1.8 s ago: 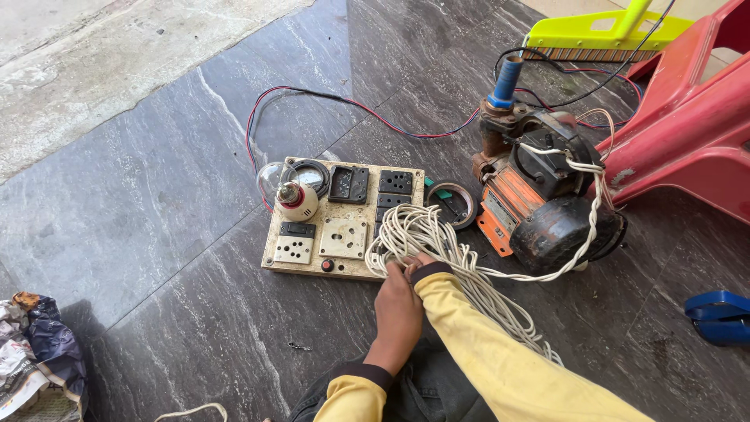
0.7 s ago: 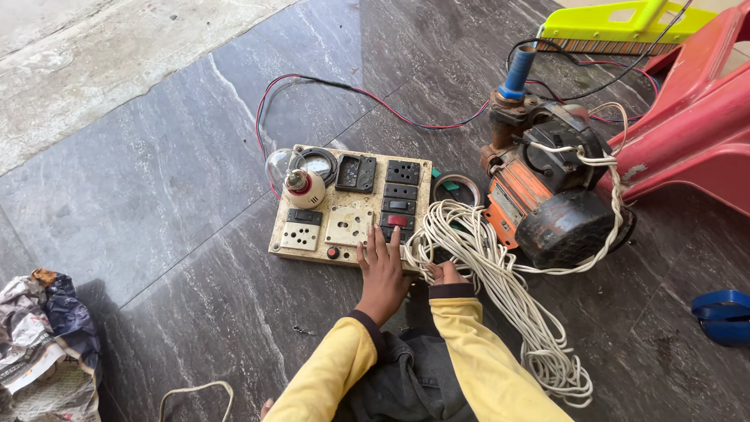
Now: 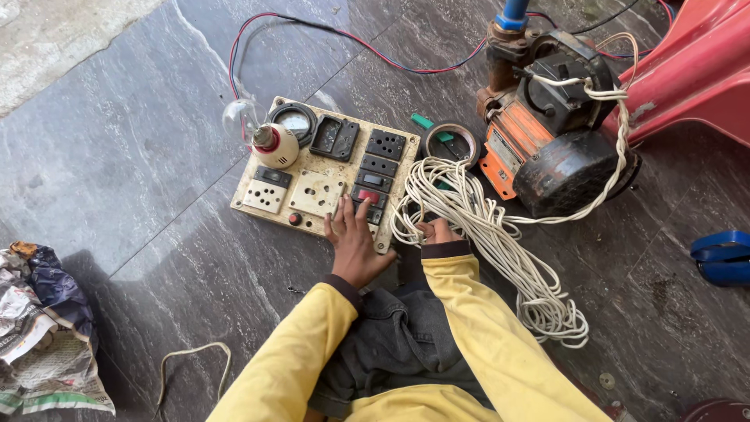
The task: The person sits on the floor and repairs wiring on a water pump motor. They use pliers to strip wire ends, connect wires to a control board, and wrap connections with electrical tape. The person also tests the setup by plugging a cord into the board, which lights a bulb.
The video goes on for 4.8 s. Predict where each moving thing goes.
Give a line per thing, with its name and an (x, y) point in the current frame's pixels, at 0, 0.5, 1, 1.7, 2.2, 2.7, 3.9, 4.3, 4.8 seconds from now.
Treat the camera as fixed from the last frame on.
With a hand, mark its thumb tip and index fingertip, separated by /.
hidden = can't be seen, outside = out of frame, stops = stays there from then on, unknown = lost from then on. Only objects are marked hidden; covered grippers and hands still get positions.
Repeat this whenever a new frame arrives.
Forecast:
coiled white electrical cord: (483, 230) (481, 232) (470, 231) (452, 236) (449, 234) (446, 233) (441, 230) (438, 229) (434, 216)
switch and socket test board with bulb: (327, 175) (295, 200) (286, 215) stops
left hand: (400, 250)/(365, 193) (326, 297)/(309, 238) (375, 260)/(366, 269) (360, 249)/(368, 262) (363, 250)/(336, 244) (353, 247)/(328, 243) (348, 236)/(324, 235) (346, 234)/(322, 231) (346, 227)/(325, 226)
right hand: (413, 213)/(429, 218) (411, 225)/(421, 226) (397, 231)/(407, 236) (358, 236)/(368, 243) (361, 234)/(375, 242) (346, 235)/(360, 248) (342, 228)/(353, 239) (340, 223)/(349, 237) (346, 228)/(362, 238)

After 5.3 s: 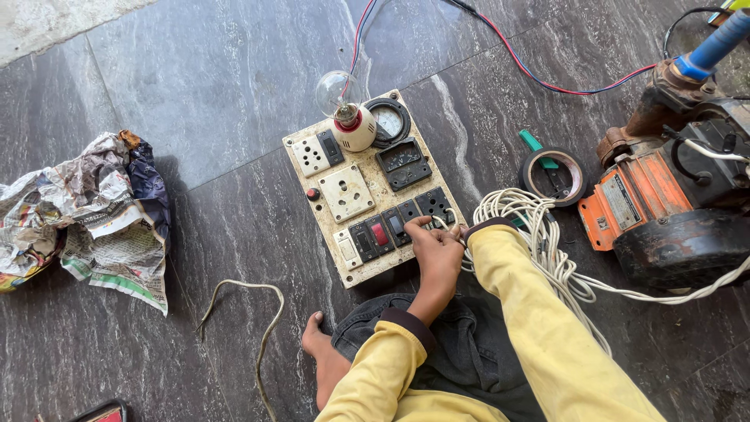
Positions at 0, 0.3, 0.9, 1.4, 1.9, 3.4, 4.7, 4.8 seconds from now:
coiled white electrical cord: (548, 249) (545, 252) (561, 265) (586, 259) (635, 265) outside stops
left hand: (453, 228)/(430, 220) (455, 230)/(429, 221) (462, 236)/(441, 224) (501, 246)/(481, 225) (519, 245)/(500, 219) outside outside outside
right hand: (456, 230)/(463, 244) (454, 231)/(460, 244) (468, 229)/(465, 236) (498, 244)/(495, 248) (509, 240)/(506, 239) (644, 325)/(628, 330) (626, 324)/(597, 328) (626, 323)/(596, 328)

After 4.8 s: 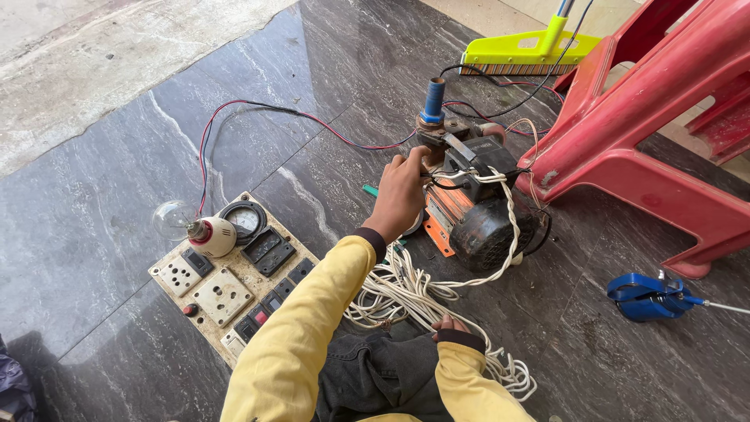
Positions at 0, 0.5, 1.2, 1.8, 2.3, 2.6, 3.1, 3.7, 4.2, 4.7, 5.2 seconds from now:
orange and black water pump motor: (473, 193) (477, 195) (466, 179) (468, 175) (467, 174) (465, 181) stops
small scrap of black tape: hidden hidden hidden hidden hidden hidden hidden hidden hidden (407, 153) (300, 163)
left hand: (424, 178)/(428, 152) (432, 213)/(441, 191) (442, 219)/(430, 202) (457, 203)/(447, 189) (450, 211)/(437, 201) (440, 222)/(428, 212) (420, 245)/(422, 214) (436, 234)/(436, 200) (430, 209)/(434, 177) (428, 193)/(422, 171) (294, 159)/(276, 136)
right hand: (445, 312)/(432, 325) (465, 286)/(453, 302) (449, 183)/(448, 203) (446, 176)/(443, 191) (434, 178)/(433, 191) (424, 191)/(423, 201) (433, 201)/(423, 206) (430, 197)/(426, 196) (431, 201)/(430, 189) (432, 203)/(426, 199) (435, 205)/(431, 201)

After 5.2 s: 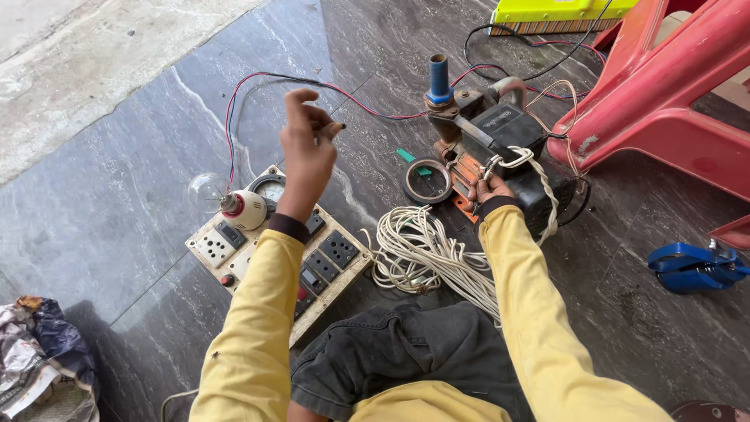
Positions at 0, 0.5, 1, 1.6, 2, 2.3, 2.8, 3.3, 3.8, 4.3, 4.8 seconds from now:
small scrap of black tape: (337, 127) (402, 154) hidden hidden hidden hidden hidden hidden hidden hidden hidden
left hand: (331, 122)/(313, 97) (400, 154)/(396, 129) (470, 208)/(460, 189) (467, 221)/(463, 218) (456, 229)/(458, 222) (464, 228)/(464, 224) (480, 208)/(468, 223) (476, 212)/(480, 169) (476, 193)/(459, 185) (476, 218)/(504, 171) (469, 209)/(473, 161)
right hand: (472, 170)/(468, 167) (475, 174)/(470, 172) (478, 176)/(470, 173) (471, 172)/(464, 170) (471, 176)/(464, 175) (472, 177)/(465, 178) (473, 178)/(465, 179) (470, 168)/(453, 174) (474, 179)/(462, 180) (476, 167)/(462, 166) (460, 172)/(448, 170)

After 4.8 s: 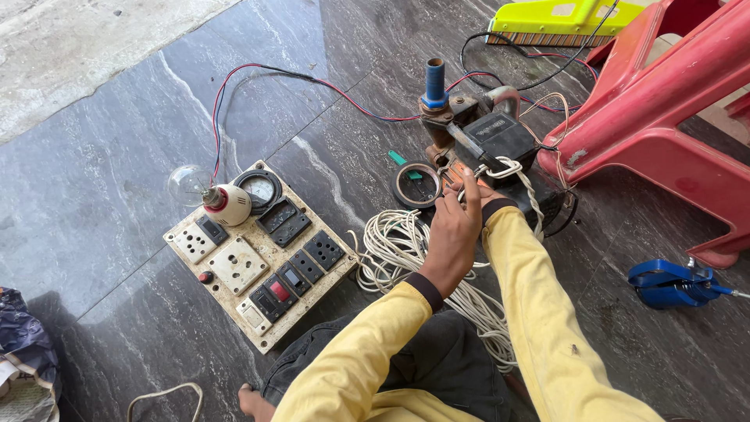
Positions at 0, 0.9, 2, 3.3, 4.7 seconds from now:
left hand: (461, 218)/(468, 170) (453, 227)/(462, 180) (461, 227)/(462, 199) (440, 216)/(412, 193) (431, 212)/(424, 204)
right hand: (453, 180)/(440, 176) (508, 176)/(454, 184) (453, 187)/(450, 191) (452, 191)/(440, 194) (453, 184)/(438, 188)

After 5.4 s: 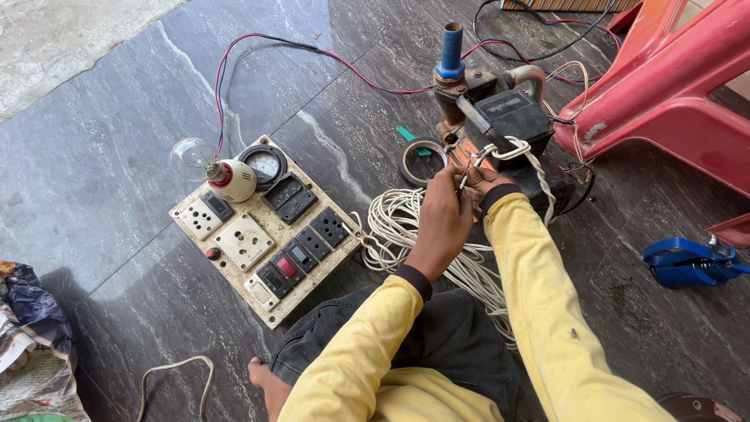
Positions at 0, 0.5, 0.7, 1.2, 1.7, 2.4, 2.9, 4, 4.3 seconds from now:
orange and black water pump motor: (505, 132) (502, 135) (503, 138) (512, 160) (515, 166) (507, 166) (508, 165) (515, 165) (515, 165)
left hand: (469, 191)/(457, 168) (477, 199)/(461, 185) (476, 204)/(462, 190) (489, 231)/(475, 222) (487, 234)/(471, 226) (480, 233)/(465, 227) (466, 238)/(448, 207) (468, 236)/(456, 226) (469, 234)/(454, 226)
right hand: (463, 159)/(451, 161) (463, 169)/(459, 164) (461, 171)/(459, 169) (480, 200)/(477, 194) (480, 201)/(481, 199) (478, 206)/(478, 203) stops

